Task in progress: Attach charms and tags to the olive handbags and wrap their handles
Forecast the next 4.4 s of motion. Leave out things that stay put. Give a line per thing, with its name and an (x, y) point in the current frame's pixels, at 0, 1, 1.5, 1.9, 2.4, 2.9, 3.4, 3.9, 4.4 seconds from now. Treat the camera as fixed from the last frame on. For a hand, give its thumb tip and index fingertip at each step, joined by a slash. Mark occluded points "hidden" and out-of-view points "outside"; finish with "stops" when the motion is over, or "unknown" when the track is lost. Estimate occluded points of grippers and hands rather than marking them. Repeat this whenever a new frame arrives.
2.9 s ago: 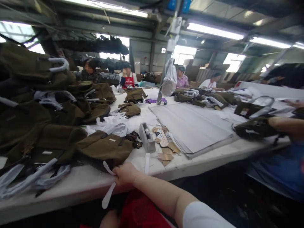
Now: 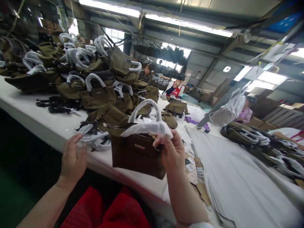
olive handbag with white-wrapped handles: (139, 151) outside outside (77, 224) (77, 227) (79, 215) (82, 211) (86, 206) (88, 203)
gold charm with dark cord: (156, 141) (114, 214) hidden hidden hidden (125, 219) (117, 220) (112, 199) (114, 195)
right hand: (166, 136)/(164, 138) (121, 216)/(103, 223) (123, 205)/(123, 205) (125, 198)/(126, 201) (121, 200)/(124, 201) (125, 201)/(126, 210) (118, 224)/outside (148, 167)/(148, 164) (152, 160)/(153, 159)

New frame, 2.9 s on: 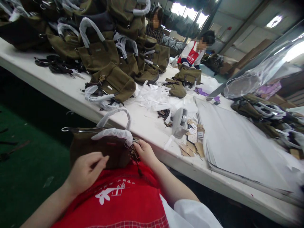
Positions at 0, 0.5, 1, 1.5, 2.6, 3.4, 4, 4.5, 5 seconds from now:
olive handbag with white-wrapped handles: (99, 148) (101, 148) (103, 145) stops
gold charm with dark cord: (134, 154) (128, 155) (123, 143) stops
left hand: (104, 158)/(100, 167) (127, 152)/(129, 152) (126, 139)/(124, 136) (116, 145)/(113, 136) (158, 130)/(157, 132) (142, 125)/(139, 130) (119, 149)/(119, 157) (121, 159)/(121, 166) (122, 138)/(120, 135)
right hand: (133, 143)/(135, 149) (129, 157)/(127, 160) (154, 124)/(153, 123) (157, 120)/(158, 120) (158, 133)/(158, 122) (160, 131)/(159, 128) (134, 145)/(133, 135) (129, 143)/(129, 142) (133, 138)/(129, 139)

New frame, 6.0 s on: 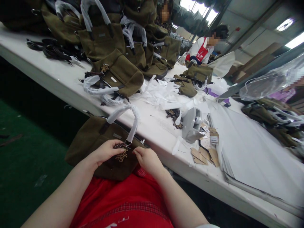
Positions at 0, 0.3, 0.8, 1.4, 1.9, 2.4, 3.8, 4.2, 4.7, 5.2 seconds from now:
gold charm with dark cord: (122, 154) (122, 154) (125, 152) (127, 148) (126, 148) (126, 147) (124, 146) (125, 146) (128, 145) (124, 143)
left hand: (126, 150)/(127, 148) (127, 151)/(128, 147) (127, 144)/(127, 141) (125, 143)/(126, 141) (125, 140)/(126, 140) (125, 139)/(125, 142) (126, 144)/(128, 142) (127, 145)/(128, 143) (131, 135)/(131, 139) (118, 130)/(118, 133)
right hand: (136, 152)/(133, 155) (133, 150)/(131, 155) (130, 147)/(130, 156) (132, 146)/(129, 151) (131, 145)/(126, 146) (130, 148)/(125, 142) (131, 145)/(128, 146) (131, 144)/(128, 144) (134, 142)/(132, 141) (136, 139)/(135, 135)

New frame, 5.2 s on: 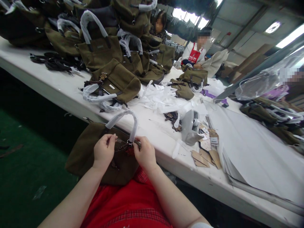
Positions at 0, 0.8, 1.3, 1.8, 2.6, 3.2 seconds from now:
olive handbag with white-wrapped handles: (101, 152) (102, 152) (102, 152) (103, 151) (110, 154) (109, 155)
gold charm with dark cord: (123, 148) (126, 151) (127, 152) (128, 151) (132, 159) (130, 163)
left hand: (116, 135)/(117, 139) (128, 145)/(129, 147) (131, 144)/(132, 143) (130, 141)/(131, 138) unknown
right hand: (135, 144)/(134, 140) (133, 145)/(130, 143) (133, 142)/(130, 143) (134, 136)/(133, 140) (144, 146)/(143, 148) (143, 150)/(139, 149)

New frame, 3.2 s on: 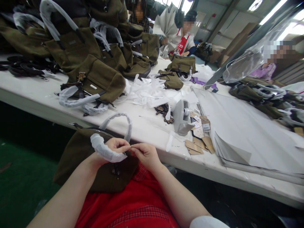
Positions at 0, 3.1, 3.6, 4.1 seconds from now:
olive handbag with white-wrapped handles: (95, 162) hidden (94, 140) (64, 183)

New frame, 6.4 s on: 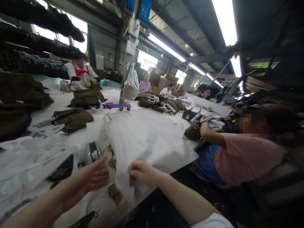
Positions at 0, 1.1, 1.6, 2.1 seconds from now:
large white tissue paper sheet: (147, 142) (123, 184) (110, 183) (105, 187)
left hand: (106, 154)/(106, 165) (135, 188)/(132, 184) (116, 182)/(112, 178) (113, 185)/(110, 181)
right hand: (130, 174)/(127, 176) (118, 225)/(113, 195) (146, 158)/(148, 157) (145, 158)/(148, 157)

